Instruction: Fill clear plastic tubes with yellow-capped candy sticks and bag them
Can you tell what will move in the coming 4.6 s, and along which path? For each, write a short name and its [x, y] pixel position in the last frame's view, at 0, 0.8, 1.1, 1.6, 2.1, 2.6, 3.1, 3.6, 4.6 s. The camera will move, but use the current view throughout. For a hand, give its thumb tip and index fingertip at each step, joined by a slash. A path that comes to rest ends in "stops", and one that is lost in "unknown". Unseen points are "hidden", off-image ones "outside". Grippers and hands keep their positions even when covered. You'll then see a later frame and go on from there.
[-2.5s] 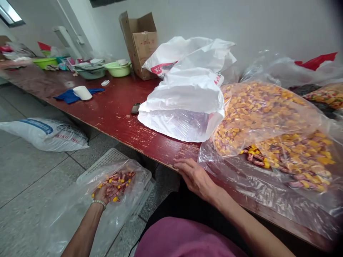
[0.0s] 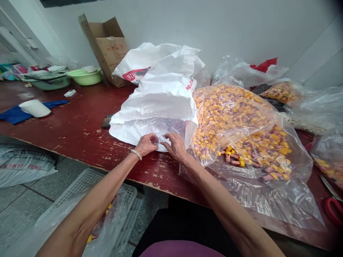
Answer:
bunch of clear plastic tubes: [160, 140] [154, 159] [154, 160] [159, 157] [158, 160] [156, 163] [155, 163] [157, 160] [168, 167]
left hand: [157, 146]/[158, 142] [160, 164]/[158, 152] [159, 162]/[157, 156] [158, 161]/[154, 153] [167, 163]/[161, 154] [169, 166]/[164, 156] [166, 168]/[165, 153] [167, 166]/[164, 152] [175, 172]/[170, 161]
right hand: [162, 142]/[163, 138] [162, 160]/[158, 152] [158, 163]/[154, 155] [169, 158]/[170, 153] [169, 160]/[168, 154] [163, 164]/[162, 147] [152, 166]/[157, 144] [164, 141]/[165, 138] [174, 172]/[173, 163]

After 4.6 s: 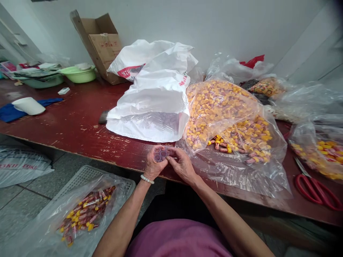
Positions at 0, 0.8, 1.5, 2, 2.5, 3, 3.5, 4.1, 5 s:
bunch of clear plastic tubes: [161, 154] [174, 165] [186, 172] [181, 168] [186, 169] [189, 171] [184, 170] stops
yellow-capped candy stick: hidden [216, 142] [194, 170] [188, 164] [195, 170] [199, 172] hidden hidden [190, 171]
yellow-capped candy stick: hidden hidden hidden [226, 149] [210, 157] [196, 170] [187, 168] [186, 169] [183, 170]
left hand: [168, 159]/[163, 149] [185, 171]/[179, 160] [195, 183]/[191, 169] [191, 177]/[186, 165] [194, 179]/[190, 166] [200, 184]/[194, 168] [195, 183]/[192, 169] [194, 182]/[192, 171] [193, 181]/[186, 168]
right hand: [167, 158]/[165, 150] [213, 143]/[213, 140] [188, 191]/[192, 165] [222, 150]/[222, 147] [216, 161]/[211, 155] [195, 191]/[197, 164] [185, 185]/[186, 167] [180, 192]/[181, 162] [211, 144]/[207, 142]

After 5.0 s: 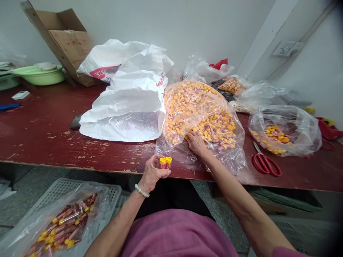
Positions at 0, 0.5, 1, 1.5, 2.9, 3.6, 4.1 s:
bunch of clear plastic tubes: [162, 164] [170, 169] [168, 166] [168, 167] [161, 168] [171, 169] [165, 169]
yellow-capped candy stick: [168, 163] [179, 169] [174, 165] [176, 167] [169, 167] hidden hidden
yellow-capped candy stick: [162, 163] [173, 171] [168, 165] [170, 169] [162, 169] hidden hidden
yellow-capped candy stick: [187, 138] [178, 157] [169, 159] [171, 161] [163, 162] hidden hidden
yellow-capped candy stick: hidden hidden hidden [199, 139] [156, 162] hidden hidden
yellow-capped candy stick: hidden hidden hidden hidden hidden [174, 169] [165, 170]
left hand: [171, 171]/[165, 161] [179, 177]/[176, 164] [176, 175]/[170, 164] [175, 175]/[171, 163] [169, 176]/[164, 165] [172, 175]/[172, 169] [173, 179]/[170, 168]
right hand: [188, 137]/[185, 136] [181, 159]/[179, 154] [182, 156]/[175, 153] [198, 141]/[198, 139] [175, 141]/[174, 137] [178, 167]/[172, 168] [177, 175]/[162, 171]

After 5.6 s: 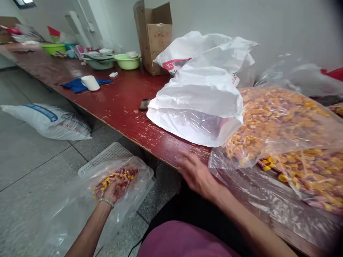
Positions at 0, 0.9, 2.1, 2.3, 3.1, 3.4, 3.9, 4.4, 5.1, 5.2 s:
bunch of clear plastic tubes: hidden hidden [196, 123] [198, 126] [202, 153] [203, 153] [207, 154] [205, 155] stops
left hand: [125, 180]/[122, 180] [192, 126]/[200, 119] [197, 130]/[201, 123] [198, 136]/[203, 124] [203, 160]/[206, 151] [206, 161]/[208, 151] [209, 156]/[207, 144] [206, 161]/[209, 150] [212, 165]/[211, 148] [212, 165]/[211, 149]
right hand: [185, 168]/[178, 158] [204, 148]/[198, 140] [210, 146]/[213, 139] [211, 148]/[214, 141] [208, 160]/[205, 146] [212, 158]/[212, 153] [212, 160]/[212, 154] [214, 162]/[213, 155] [201, 154]/[208, 143] [202, 154]/[208, 143]

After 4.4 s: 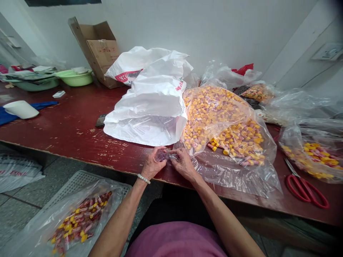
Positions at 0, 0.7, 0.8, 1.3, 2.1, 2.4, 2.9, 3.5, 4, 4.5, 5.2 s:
bunch of clear plastic tubes: [163, 155] [161, 156] [161, 156] [159, 156] [172, 166] [178, 168] [180, 169] [181, 171] [174, 167] [182, 167] [192, 172]
yellow-capped candy stick: hidden hidden hidden hidden [200, 158] [190, 164] [186, 166] [187, 168] [180, 164] [189, 167] [201, 174]
yellow-capped candy stick: hidden hidden hidden hidden hidden hidden hidden hidden hidden [218, 151] [197, 168]
left hand: [166, 160]/[165, 149] [169, 162]/[166, 147] [169, 161]/[166, 148] [169, 158]/[161, 149] [182, 172]/[179, 159] [185, 175]/[185, 162] [189, 178]/[184, 164] [189, 177]/[186, 164] [183, 170]/[178, 160] [190, 173]/[187, 162] [199, 181]/[199, 168]
right hand: [172, 158]/[170, 152] [157, 155]/[165, 143] [157, 155]/[165, 143] [155, 168]/[164, 147] [202, 158]/[198, 153] [194, 170]/[191, 154] [181, 187]/[184, 166] [179, 192]/[181, 161] [201, 149]/[201, 145] [215, 152]/[213, 149] [207, 158]/[201, 154]

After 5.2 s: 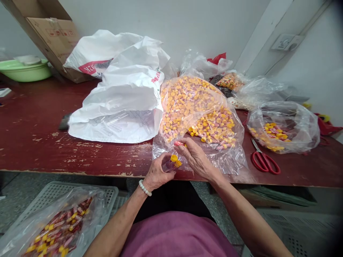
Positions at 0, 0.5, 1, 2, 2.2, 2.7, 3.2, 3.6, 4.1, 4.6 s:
bunch of clear plastic tubes: [169, 163] [166, 162] [166, 160] [157, 162] [159, 161] [166, 164] [169, 166] [167, 165] [166, 161] [169, 162]
yellow-capped candy stick: [178, 164] [173, 162] [174, 160] [163, 159] [165, 159] [175, 162] [174, 161] [174, 161] [173, 160] hidden
yellow-capped candy stick: [174, 159] [169, 157] [168, 161] [155, 161] [158, 161] [169, 165] [169, 164] [169, 164] [168, 163] hidden
yellow-capped candy stick: [180, 144] [173, 154] [168, 154] [157, 155] [159, 156] [169, 158] [168, 158] [168, 157] [167, 157] hidden
yellow-capped candy stick: hidden hidden hidden hidden hidden [179, 148] [168, 157] [165, 160] [161, 157] hidden
yellow-capped candy stick: hidden hidden hidden hidden hidden hidden [193, 149] [193, 149] [192, 148] [172, 160]
left hand: [176, 171]/[176, 158] [174, 170]/[171, 158] [173, 169]/[169, 155] [166, 166]/[160, 156] [166, 165]/[161, 157] [172, 168]/[170, 159] [177, 172]/[176, 163] [177, 173]/[174, 162] [173, 168]/[169, 159] [175, 168]/[174, 160]
right hand: [180, 148]/[175, 145] [174, 169]/[172, 151] [164, 181]/[169, 150] [184, 133]/[183, 129] [183, 138]/[182, 136] [184, 146]/[182, 142] [170, 157]/[165, 153] [171, 166]/[165, 163] [193, 149]/[191, 148] [181, 163]/[172, 152]

